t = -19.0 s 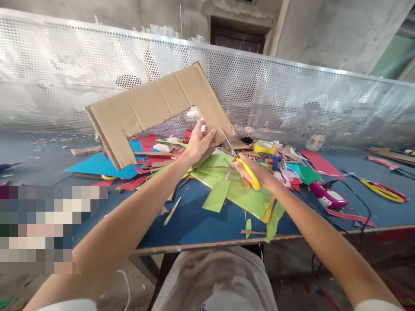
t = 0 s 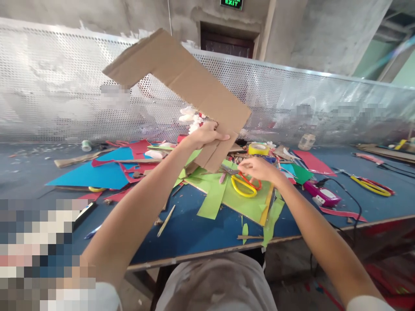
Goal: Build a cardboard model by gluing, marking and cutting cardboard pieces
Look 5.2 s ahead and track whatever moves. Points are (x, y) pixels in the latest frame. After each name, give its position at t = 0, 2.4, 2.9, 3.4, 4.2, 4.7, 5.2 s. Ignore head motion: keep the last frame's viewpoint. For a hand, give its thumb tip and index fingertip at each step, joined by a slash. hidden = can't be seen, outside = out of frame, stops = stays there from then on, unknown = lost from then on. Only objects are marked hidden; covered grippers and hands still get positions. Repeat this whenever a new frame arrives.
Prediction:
large notched cardboard sheet: (188, 79) (145, 147) stops
green cardboard model with hook: hidden (191, 161) (200, 152) (209, 158) (212, 144) (213, 139) (217, 127)
left hand: (232, 140)/(226, 132) (200, 154)/(198, 146) (208, 149)/(208, 141) (211, 156)/(211, 147) (215, 140)/(210, 132) (217, 136)/(211, 125) (220, 124)/(218, 122)
right hand: (236, 168)/(237, 171) (237, 148)/(238, 157) (241, 147)/(243, 158) (237, 151)/(240, 161) (238, 157)/(233, 158) stops

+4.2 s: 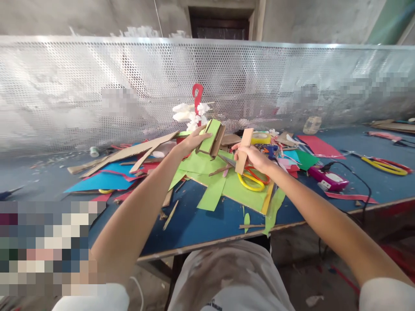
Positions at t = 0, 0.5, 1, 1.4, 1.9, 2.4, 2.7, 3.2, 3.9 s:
small cardboard strip: (244, 150) (244, 152) (245, 150) (241, 147) (225, 146) (224, 140) stops
green cardboard model with hook: (211, 138) (212, 133) (214, 120) (211, 127) (208, 136) (211, 138) stops
left hand: (213, 134)/(208, 127) (214, 129)/(208, 119) (217, 117)/(215, 115) (213, 123)/(210, 116) (210, 134)/(197, 115) (214, 138)/(200, 118) (216, 141)/(201, 117) stops
right hand: (236, 149)/(232, 150) (236, 150)/(233, 151) (237, 149)/(233, 150) (236, 148)/(236, 145) (222, 145)/(221, 132) (225, 133)/(222, 127) (224, 128)/(220, 129) (222, 131)/(217, 134) (222, 133)/(218, 136)

